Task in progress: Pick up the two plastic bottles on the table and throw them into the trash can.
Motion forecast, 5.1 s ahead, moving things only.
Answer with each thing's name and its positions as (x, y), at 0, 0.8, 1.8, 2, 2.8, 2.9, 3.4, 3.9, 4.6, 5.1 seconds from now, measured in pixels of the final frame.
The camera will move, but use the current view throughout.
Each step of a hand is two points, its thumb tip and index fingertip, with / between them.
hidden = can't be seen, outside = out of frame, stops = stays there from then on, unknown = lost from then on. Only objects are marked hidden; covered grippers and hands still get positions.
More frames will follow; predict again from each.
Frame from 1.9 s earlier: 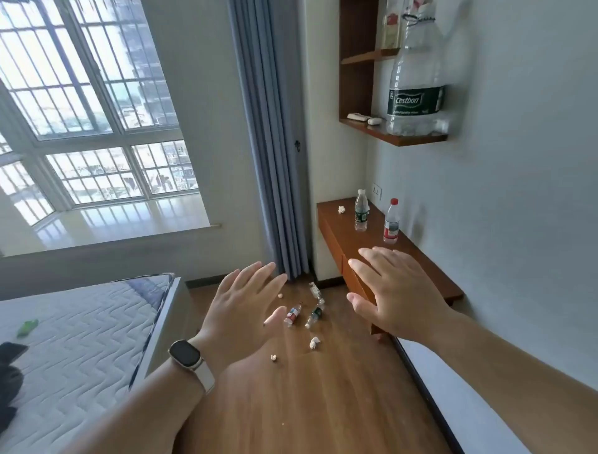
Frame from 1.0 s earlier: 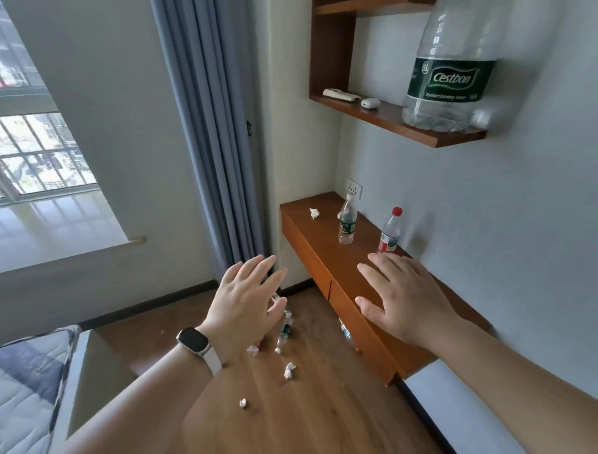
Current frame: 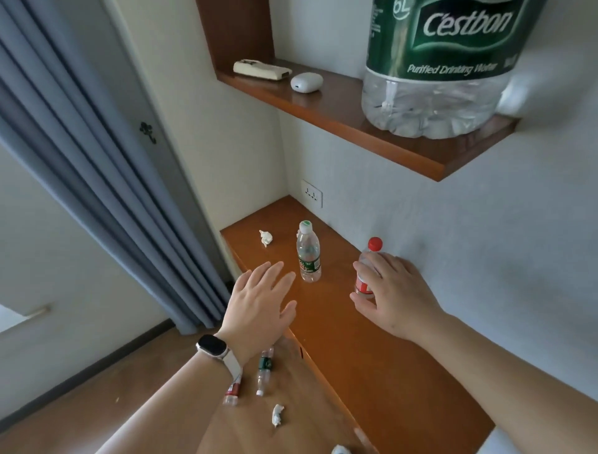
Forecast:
clear plastic bottle with green label and white cap: (308, 253) (309, 251) (346, 255) (370, 270) outside outside hidden hidden hidden hidden
clear plastic bottle with red label and red cap: (367, 269) (370, 270) (402, 293) (430, 324) outside hidden hidden hidden hidden hidden
left hand: (296, 300)/(292, 275) (310, 252)/(295, 235) (348, 254)/(346, 235) (372, 269)/(374, 252) outside outside unknown
right hand: (353, 292)/(358, 267) (358, 260)/(383, 247) (381, 274)/(406, 270) (410, 304)/(435, 301) unknown

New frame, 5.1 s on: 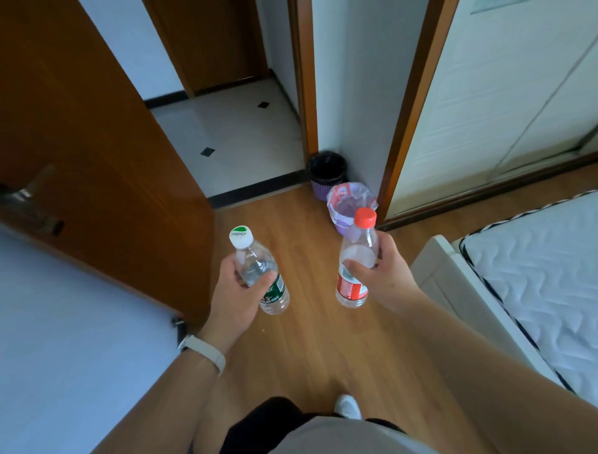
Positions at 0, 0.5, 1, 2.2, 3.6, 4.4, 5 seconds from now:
clear plastic bottle with green label and white cap: (260, 271) (251, 196) (241, 151) (323, 100) (352, 200) (351, 210) (351, 210)
clear plastic bottle with red label and red cap: (357, 258) (318, 193) (302, 152) (351, 119) (356, 209) (352, 212) (352, 212)
left hand: (274, 273)/(255, 255) (253, 187)/(243, 175) (236, 136)/(231, 129) (322, 85)/(323, 77) (348, 193)/(352, 189) (341, 166)/(349, 167) (344, 116)/(353, 117)
right hand: (343, 258)/(363, 237) (299, 184)/(318, 170) (282, 140)/(302, 130) (342, 105)/(357, 103) (349, 197)/(358, 205) (346, 182)/(355, 187) (343, 122)/(353, 129)

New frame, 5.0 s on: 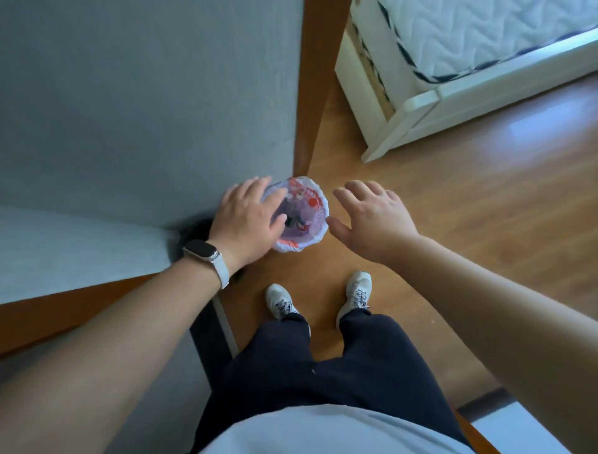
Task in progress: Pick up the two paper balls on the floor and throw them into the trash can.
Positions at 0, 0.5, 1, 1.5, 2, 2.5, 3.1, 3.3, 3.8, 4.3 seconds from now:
left hand: (279, 217)/(275, 194) (433, 156)/(434, 119) outside outside outside outside outside outside outside outside
right hand: (330, 219)/(338, 197) (531, 158)/(531, 117) outside outside outside outside outside outside outside outside

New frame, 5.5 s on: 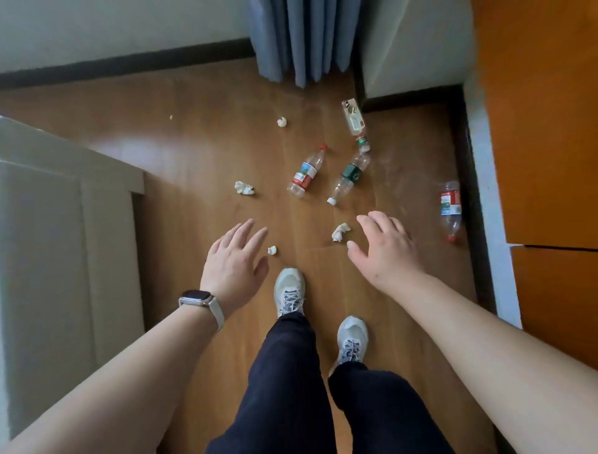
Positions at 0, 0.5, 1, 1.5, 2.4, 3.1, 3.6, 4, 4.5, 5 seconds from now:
small white paper ball: (272, 250) (272, 250) (275, 251) (277, 245) (338, 293) hidden hidden hidden hidden hidden
larger crumpled white paper ball: (340, 232) (340, 232) (334, 238) (335, 234) (471, 289) hidden hidden hidden hidden hidden
left hand: (263, 260)/(262, 230) (277, 256)/(275, 241) (274, 251)/(272, 250) (278, 249)/(276, 241) (340, 309)/(342, 281) unknown
right hand: (352, 241)/(360, 217) (335, 239)/(339, 227) (335, 240)/(335, 235) (336, 234)/(337, 229) (493, 310)/(491, 281) unknown

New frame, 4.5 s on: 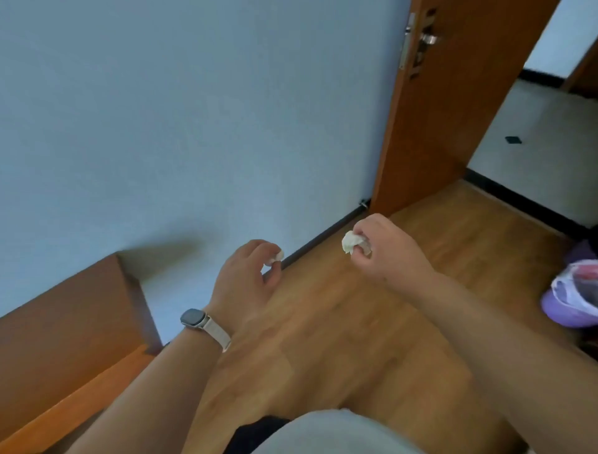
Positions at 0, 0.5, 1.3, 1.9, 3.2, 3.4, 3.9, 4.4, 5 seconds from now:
small white paper ball: (277, 256) (397, 204) (444, 130) (556, 111) outside outside outside outside outside
larger crumpled white paper ball: (355, 242) (467, 227) (493, 158) outside outside outside outside outside outside
left hand: (273, 265)/(279, 257) (391, 208)/(395, 207) (438, 137)/(446, 133) (551, 117)/(556, 117) outside outside outside outside outside
right hand: (352, 248)/(353, 236) (468, 229)/(470, 223) (490, 158)/(495, 150) outside outside outside outside outside outside

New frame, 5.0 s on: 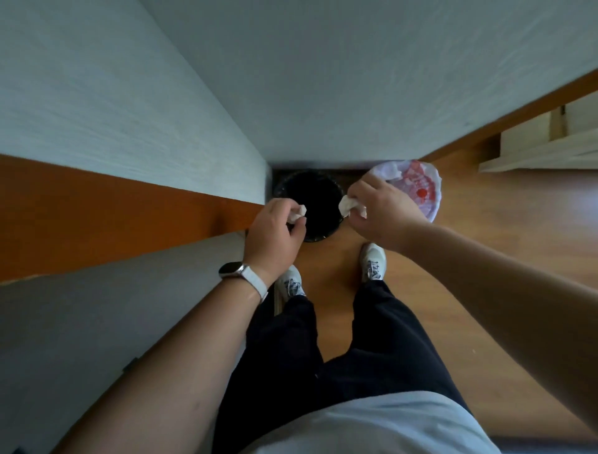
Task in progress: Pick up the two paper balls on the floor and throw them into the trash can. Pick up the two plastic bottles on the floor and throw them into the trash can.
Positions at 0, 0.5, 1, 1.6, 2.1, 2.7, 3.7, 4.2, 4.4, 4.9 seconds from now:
small white paper ball: (298, 212) (299, 227) (307, 222) (307, 222) hidden hidden hidden hidden hidden hidden
larger crumpled white paper ball: (350, 207) (338, 219) (317, 221) (317, 221) (317, 221) hidden hidden hidden hidden hidden
left hand: (300, 218)/(297, 211) (300, 228)/(299, 227) (307, 228)/(301, 225) (314, 226)/(307, 208) (305, 240)/(300, 210) (574, 297)/(578, 237) outside outside outside outside
right hand: (354, 210)/(350, 197) (340, 219)/(338, 212) (329, 225)/(330, 217) (342, 213)/(346, 197) (362, 244)/(373, 213) outside outside unknown

